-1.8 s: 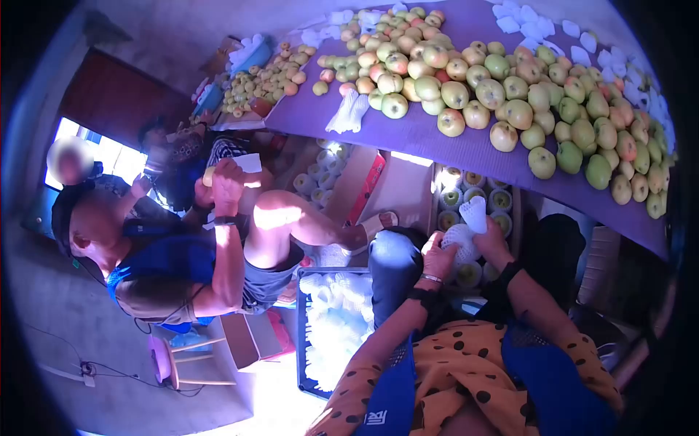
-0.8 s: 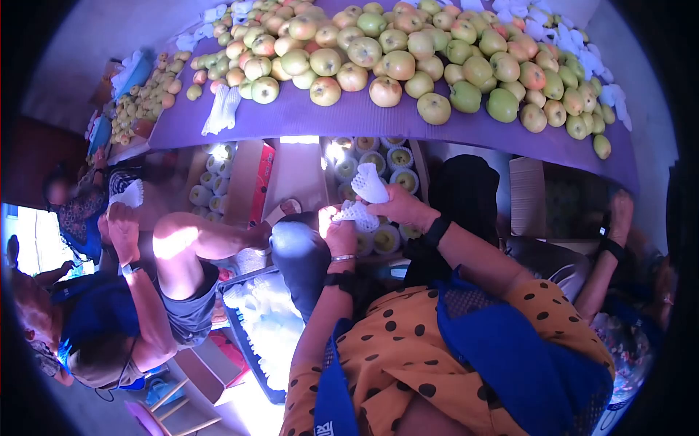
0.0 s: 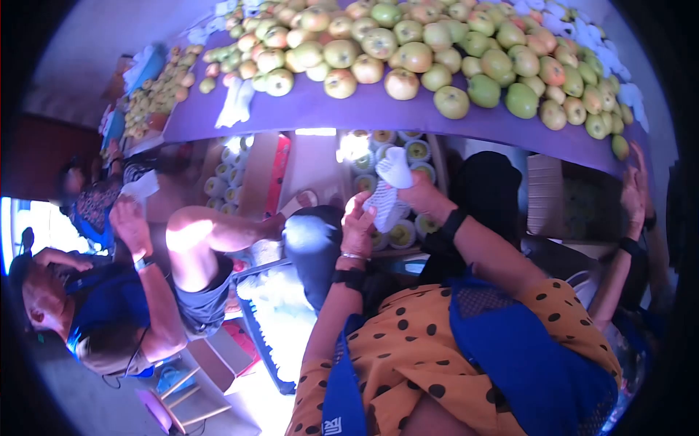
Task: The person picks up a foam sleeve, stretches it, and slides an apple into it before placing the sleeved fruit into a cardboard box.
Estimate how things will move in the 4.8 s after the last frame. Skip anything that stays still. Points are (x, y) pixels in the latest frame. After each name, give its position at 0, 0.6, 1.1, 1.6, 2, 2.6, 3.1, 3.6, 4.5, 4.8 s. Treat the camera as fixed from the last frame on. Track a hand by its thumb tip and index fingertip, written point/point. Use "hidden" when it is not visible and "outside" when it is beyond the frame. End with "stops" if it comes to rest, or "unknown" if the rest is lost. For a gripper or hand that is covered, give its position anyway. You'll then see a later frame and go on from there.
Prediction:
bunch of white foam sleeves: (395, 169) (392, 180) (391, 171) (417, 155) (404, 161) (398, 168) (382, 199) (377, 199) (393, 191) (389, 181)
white foam net sleeve: (383, 205) (380, 216) (381, 205) (393, 196) (388, 206) (372, 203) (377, 220) hidden hidden hidden
left hand: (370, 205)/(368, 196) (365, 204)/(362, 204) (381, 211)/(370, 213) (358, 201)/(371, 197) (370, 211)/(375, 202) (360, 209)/(360, 201) (367, 207)/(369, 205) (382, 210)/(386, 197) (315, 204)/(314, 203) (155, 359)/(136, 358)
right hand: (396, 191)/(386, 178) (392, 215)/(383, 205) (393, 194)/(393, 179) (401, 180)/(399, 167) (398, 186)/(394, 176) (395, 198)/(391, 189) (393, 229)/(390, 208) (387, 224)/(383, 216) (401, 215)/(396, 212) (393, 211)/(392, 199)

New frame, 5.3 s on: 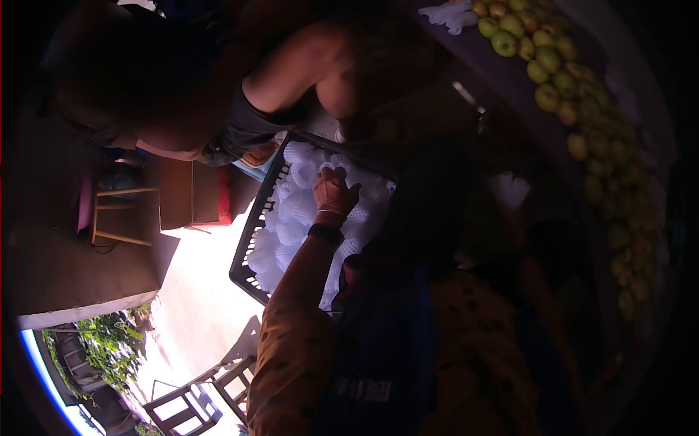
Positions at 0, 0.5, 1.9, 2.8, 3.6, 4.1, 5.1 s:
bunch of white foam sleeves: (510, 191) (508, 191) (520, 190) (521, 191) (525, 193) (522, 192) (534, 192)
white foam net sleeve: (333, 171) (336, 167) (496, 199) (495, 207) (495, 198) (497, 206) (500, 200)
left hand: (356, 187)/(344, 176) (338, 182)/(336, 174) (493, 206)/(500, 193) (494, 206)/(489, 199) (482, 190)/(477, 185) (493, 200)/(493, 192) (484, 200)/(489, 193)
right hand: (498, 202)/(507, 194) (495, 209)/(490, 206) (507, 206)/(503, 196) (512, 210)/(514, 189) (512, 208)/(518, 188) (508, 211)/(512, 191) (519, 205)/(523, 192)

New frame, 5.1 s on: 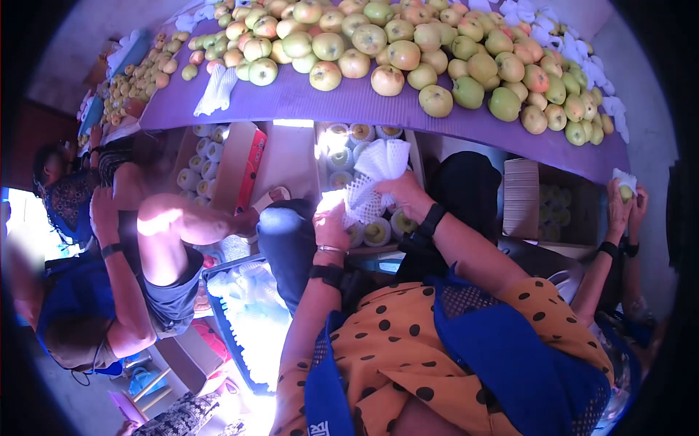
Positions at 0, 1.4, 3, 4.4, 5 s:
bunch of white foam sleeves: (383, 161) (381, 162) (364, 217) (178, 58) (189, 100)
left hand: (346, 213)/(344, 204) (347, 198)/(343, 196) (329, 197)/(335, 200) (186, 64)/(170, 62) (188, 93)/(186, 92)
right hand: (378, 186)/(376, 171) (377, 186)/(373, 169) (351, 236)/(340, 208) (341, 178)/(340, 171) (340, 175)/(339, 168)

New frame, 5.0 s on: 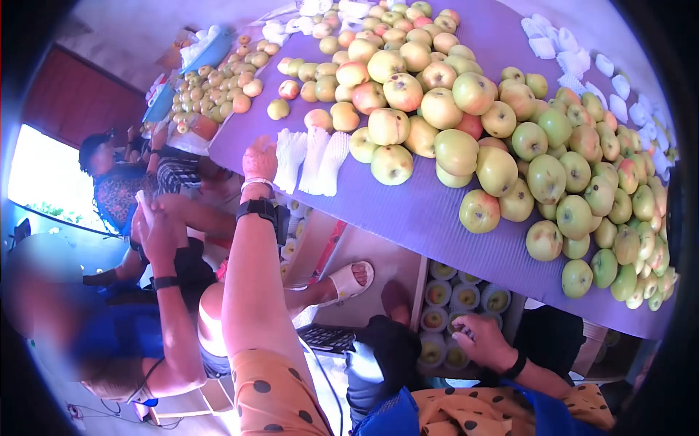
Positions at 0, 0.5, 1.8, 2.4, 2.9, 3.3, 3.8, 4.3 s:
white foam net sleeve: hidden hidden (398, 409) (467, 365) (462, 362) (455, 363) (470, 362) (471, 378)
left hand: (276, 149)/(273, 143) (270, 379)/(275, 372) (378, 416)/(370, 408) (452, 362)/(448, 356) (461, 367)/(460, 355) (439, 354)/(439, 354) (457, 364)/(458, 352) (464, 373)/(471, 360)
right hand: (457, 337)/(457, 325) (461, 333)/(459, 326) (452, 387)/(437, 381) (473, 371)/(466, 357) (467, 363)/(464, 344) (471, 363)/(471, 355) (486, 344)/(478, 344) (475, 354)/(466, 358)

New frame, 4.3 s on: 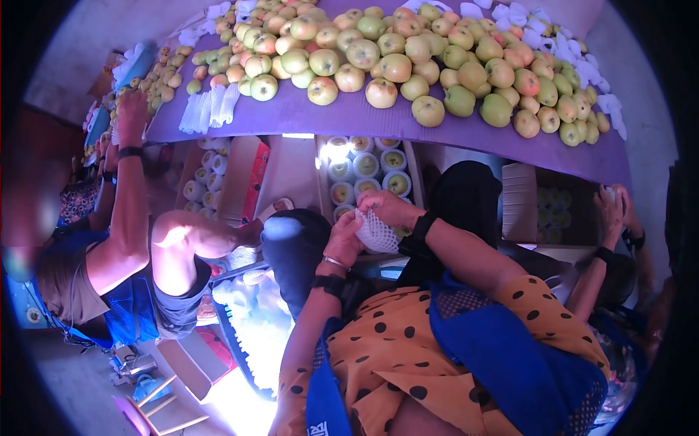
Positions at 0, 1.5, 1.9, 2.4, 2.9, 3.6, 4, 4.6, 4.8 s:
white foam net sleeve: (376, 231) (357, 216) (354, 209) (348, 211) (344, 215) (368, 195) (380, 186) stops
left hand: (356, 215)/(365, 210) (343, 213)/(340, 210) (325, 208)/(338, 203) (355, 214)/(348, 200) (355, 212)/(350, 204) (391, 230)/(382, 240) (238, 276)/(232, 280) (236, 295)/(228, 290) (230, 296)/(222, 296)
right hand: (371, 210)/(363, 213) (365, 220)/(359, 180) (364, 226)/(362, 213) (355, 231)/(353, 223) (360, 239)/(347, 228) (378, 222)/(379, 213) (355, 207)/(359, 202) (367, 201)/(370, 195) (369, 208)/(368, 196)

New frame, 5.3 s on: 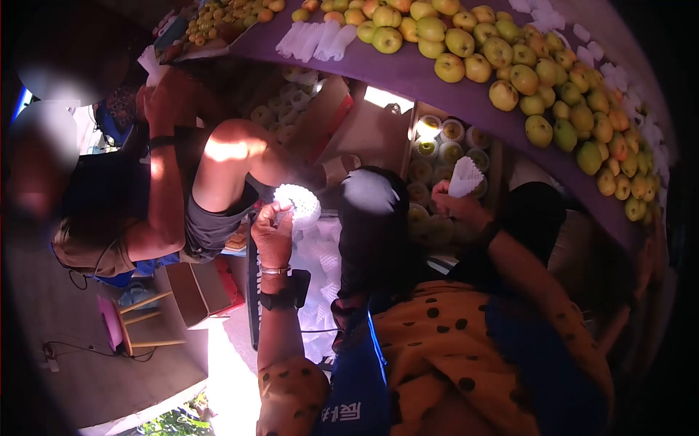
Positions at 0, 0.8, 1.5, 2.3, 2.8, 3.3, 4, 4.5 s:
white foam net sleeve: (465, 178) (493, 170) (491, 163) (498, 169) (482, 161) (486, 163) (465, 174) (456, 174)
white foam net sleeve: (296, 206) (457, 183) (444, 193) (462, 196) (455, 197) (442, 186) (452, 180) (439, 183)
left hand: (288, 217)/(286, 208) (443, 183)/(436, 159) (421, 180)/(428, 174) (449, 209)/(444, 173) (446, 197)/(443, 188) (426, 186)/(419, 179) (447, 198)/(447, 187) (443, 199)/(439, 194)
right hand: (436, 198)/(437, 201) (468, 183)/(464, 186) (465, 186)/(462, 182) (470, 179)/(465, 177) (472, 175)/(471, 171) (475, 171)/(477, 160) (456, 199)/(454, 201) (449, 202)/(451, 202)

